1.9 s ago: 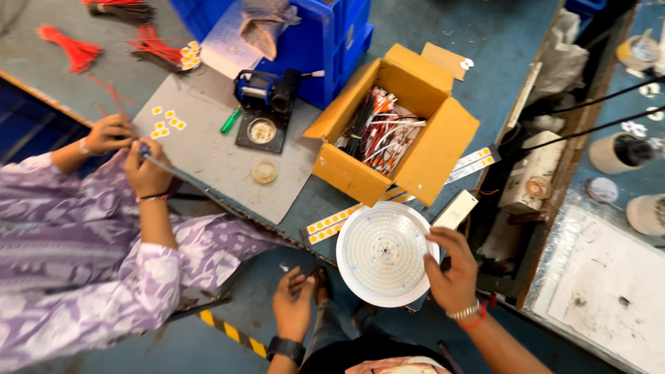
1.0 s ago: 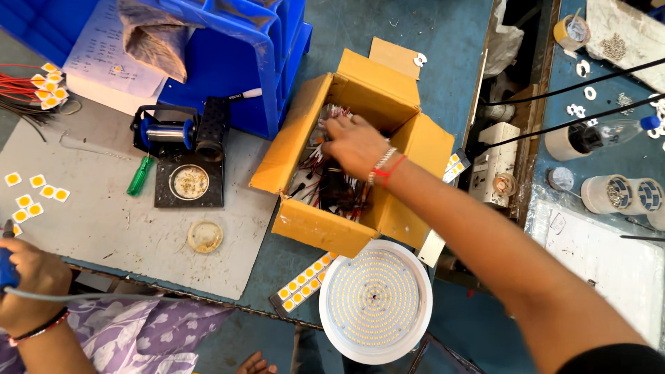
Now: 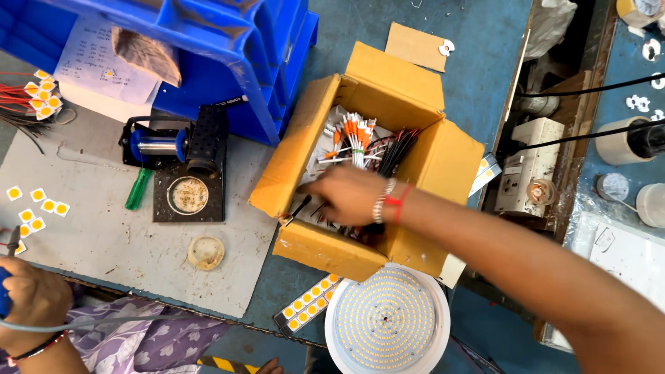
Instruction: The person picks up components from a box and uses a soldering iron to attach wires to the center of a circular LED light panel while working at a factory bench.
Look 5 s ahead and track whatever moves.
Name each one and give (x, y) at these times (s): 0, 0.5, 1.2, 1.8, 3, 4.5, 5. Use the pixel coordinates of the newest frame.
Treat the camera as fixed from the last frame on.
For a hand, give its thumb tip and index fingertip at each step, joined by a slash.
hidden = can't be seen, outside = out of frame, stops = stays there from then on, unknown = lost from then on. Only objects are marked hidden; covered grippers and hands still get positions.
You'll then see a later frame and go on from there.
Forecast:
left hand: (39, 265)/(22, 255) (44, 260)/(37, 240) (36, 267)/(33, 246) outside (285, 373)/(271, 363) outside outside
right hand: (334, 212)/(312, 200) (363, 151)/(353, 149) (357, 183)/(384, 193) (306, 194)/(312, 191) (289, 184)/(286, 182) (336, 214)/(338, 202) outside

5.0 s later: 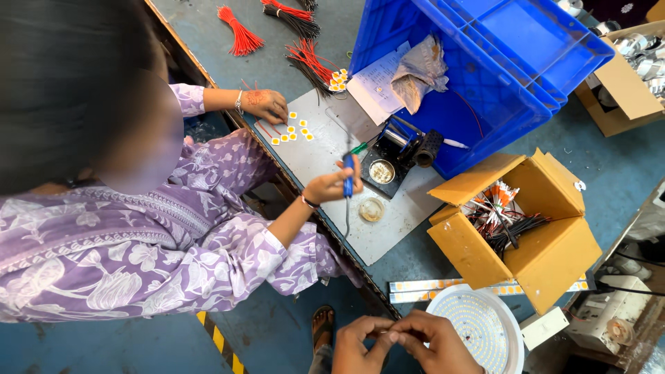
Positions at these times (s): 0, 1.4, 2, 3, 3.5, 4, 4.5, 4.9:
blue soldering iron: (348, 169) (428, 167) (423, 241) outside outside outside stops
left hand: (394, 332)/(391, 325) (355, 327)/(345, 311) (342, 300)/(334, 284) outside/(434, 359) (447, 343)/(438, 329) (448, 351)/(438, 344) stops
right hand: (397, 340)/(392, 335) (410, 185)/(418, 162) (428, 247)/(432, 232) outside outside outside outside outside

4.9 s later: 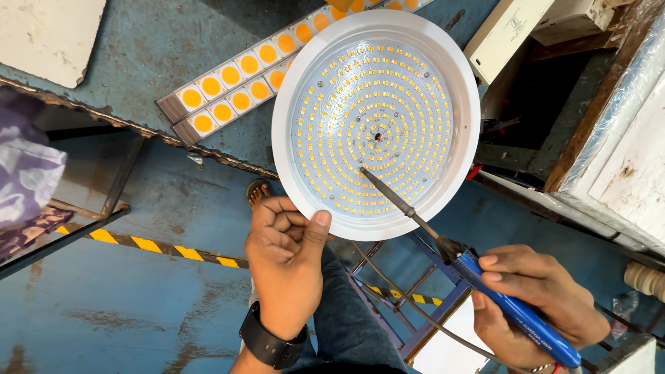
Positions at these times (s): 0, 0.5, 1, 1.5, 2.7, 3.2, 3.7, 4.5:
blue soldering iron: (463, 262) (468, 268) (467, 260) (520, 253) (280, 124) (390, 218) (396, 224) (529, 312)
short white wire: hidden hidden hidden hidden outside outside (122, 52) (350, 200)
left hand: (324, 212)/(306, 203) (324, 211)/(304, 201) (323, 210)/(303, 201) (317, 217)/(297, 203) (98, 224)/(78, 218) outside outside (348, 204)/(334, 206)
right hand: (479, 286)/(494, 269) (475, 299)/(490, 285) (474, 291)/(490, 276) (553, 290)/(553, 267) (306, 174)/(323, 144) (405, 267)/(431, 244) (411, 266)/(433, 247) (548, 356)/(560, 341)

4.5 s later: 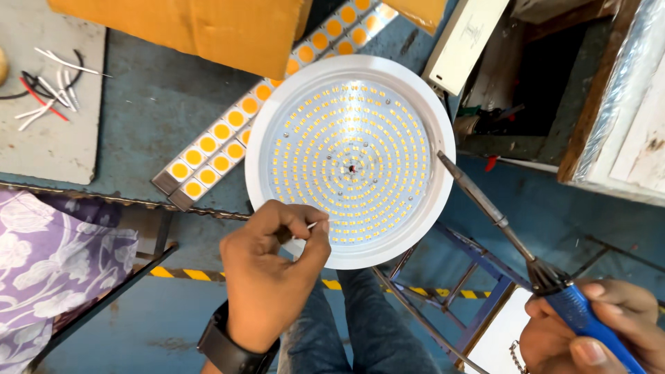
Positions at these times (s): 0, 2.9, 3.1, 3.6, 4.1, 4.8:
blue soldering iron: (556, 289) (490, 320) (507, 339) (478, 327) (454, 314) (438, 291)
short white wire: (313, 224) hidden (315, 200) (350, 186) (347, 188) (344, 185)
left hand: (324, 226)/(309, 232) (42, 137)/(34, 135) (295, 210)/(299, 197) (329, 190)/(332, 186) (328, 189)/(331, 183) (323, 186)/(327, 181)
right hand: (588, 333)/(599, 314) (512, 369)/(525, 350) outside/(553, 364) outside/(512, 350) (474, 337)/(484, 334) (457, 319)/(466, 308)

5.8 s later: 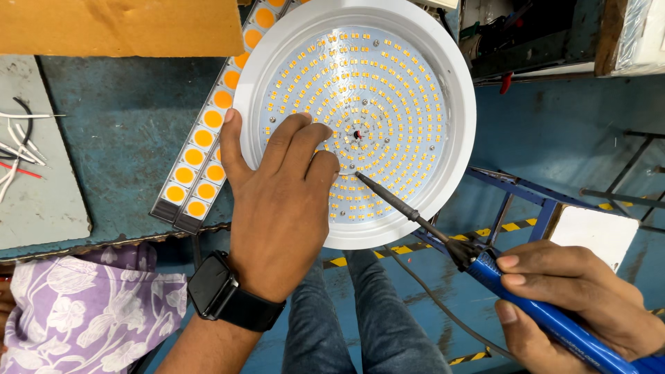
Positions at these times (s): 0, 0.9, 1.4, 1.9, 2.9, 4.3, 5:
blue soldering iron: (476, 262) (476, 260) (482, 262) (475, 266) (480, 269) (481, 269) (459, 269)
right hand: (502, 293)/(513, 277) (502, 294)/(513, 279) (508, 294)/(519, 287) (501, 297)/(510, 287) (506, 305)/(520, 296) (503, 301)/(518, 294) (482, 300)/(491, 291)

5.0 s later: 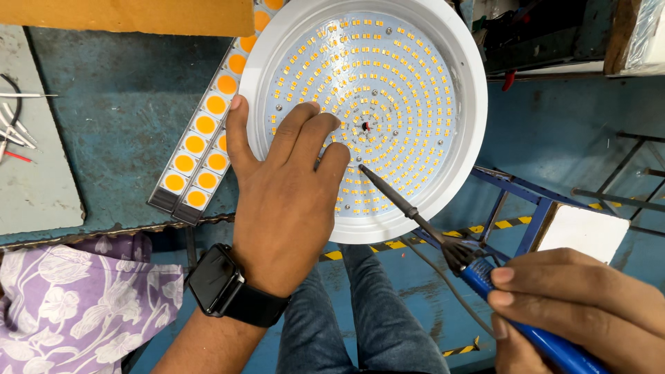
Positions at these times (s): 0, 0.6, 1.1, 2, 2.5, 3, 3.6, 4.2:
blue soldering iron: (471, 266) (484, 265) (518, 265) (523, 241) (503, 229) stops
left hand: (327, 170)/(335, 159) (326, 169)/(335, 157) (325, 167)/(334, 155) (365, 138)/(379, 121) (366, 152)/(378, 127) (366, 140)/(371, 131) (367, 144)/(371, 129) (363, 147)/(374, 130)
right hand: (494, 298)/(505, 289) (507, 298)/(521, 290) (546, 292)/(568, 286) (552, 272)/(571, 261) (533, 264)/(545, 244) stops

